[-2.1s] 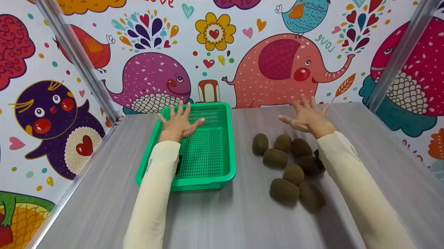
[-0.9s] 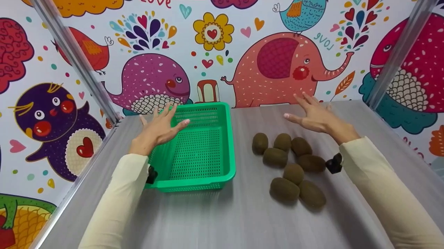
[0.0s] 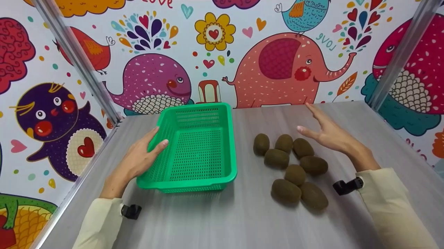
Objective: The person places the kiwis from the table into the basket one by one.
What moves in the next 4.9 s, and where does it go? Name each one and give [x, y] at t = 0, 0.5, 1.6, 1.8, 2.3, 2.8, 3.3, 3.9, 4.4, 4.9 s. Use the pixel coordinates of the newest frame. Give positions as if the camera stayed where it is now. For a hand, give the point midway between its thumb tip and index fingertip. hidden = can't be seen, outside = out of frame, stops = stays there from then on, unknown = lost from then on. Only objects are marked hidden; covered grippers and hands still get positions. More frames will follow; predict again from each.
brown kiwi: [314, 165] [314, 165] [314, 165] [314, 165] [313, 164] [313, 163] [313, 159] [308, 153] [304, 147] [293, 136]
left hand: [162, 136] [147, 145] [143, 152] [145, 155] [146, 160] stops
right hand: [301, 118] [312, 132] [319, 160] [317, 162] [318, 166] [320, 164] [320, 160] [314, 154] [310, 147] [297, 137]

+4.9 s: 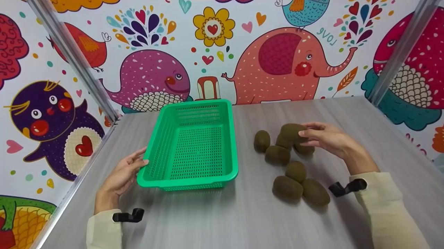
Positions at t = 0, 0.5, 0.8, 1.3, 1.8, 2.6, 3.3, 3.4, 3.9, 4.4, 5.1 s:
brown kiwi: [295, 133] [280, 123] [270, 120] [251, 118] [234, 117] [211, 119] [203, 119] [202, 120] [202, 124] [190, 128] [190, 128]
right hand: [299, 133] [284, 124] [274, 120] [255, 118] [237, 117] [213, 119] [206, 119] [206, 118] [209, 123] [209, 124] [206, 114]

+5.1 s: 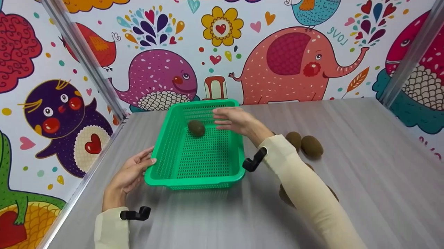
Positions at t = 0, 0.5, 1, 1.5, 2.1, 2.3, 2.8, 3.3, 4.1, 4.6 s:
right hand: [214, 114] [226, 114] [248, 117] [280, 122] [298, 128] [304, 128] [314, 131] [318, 138] [312, 147] [315, 149]

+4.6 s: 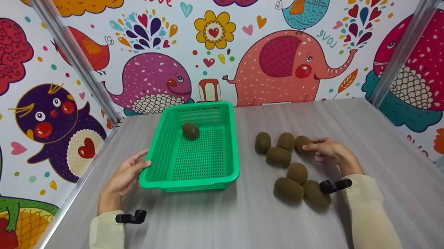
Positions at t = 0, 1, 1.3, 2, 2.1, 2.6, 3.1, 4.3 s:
brown kiwi: [304, 145] [304, 135] [301, 132] [284, 130] [281, 128] [261, 117] [244, 116] [206, 118]
right hand: [307, 149] [305, 137] [304, 134] [287, 131] [285, 129] [264, 119] [246, 117] [205, 119]

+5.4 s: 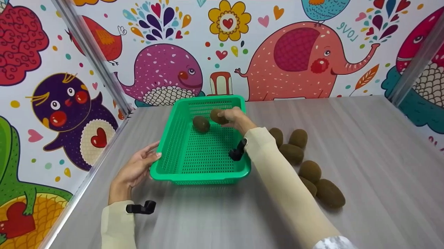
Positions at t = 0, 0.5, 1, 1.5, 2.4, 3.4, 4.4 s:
brown kiwi: [219, 116] [218, 117] [223, 133] stops
right hand: [224, 116] [222, 116] [220, 116] [227, 108] [262, 105] [301, 117] [305, 132]

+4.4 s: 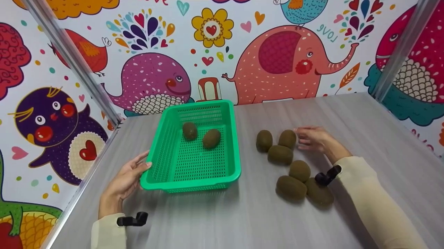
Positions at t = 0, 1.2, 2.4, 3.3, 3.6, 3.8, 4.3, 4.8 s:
brown kiwi: [287, 139] [286, 138] [286, 130] [268, 122] [260, 120] [253, 116] [241, 110] [224, 111]
right hand: [293, 132] [287, 138] [286, 129] [267, 122] [260, 119] [254, 114] [240, 109] [225, 110]

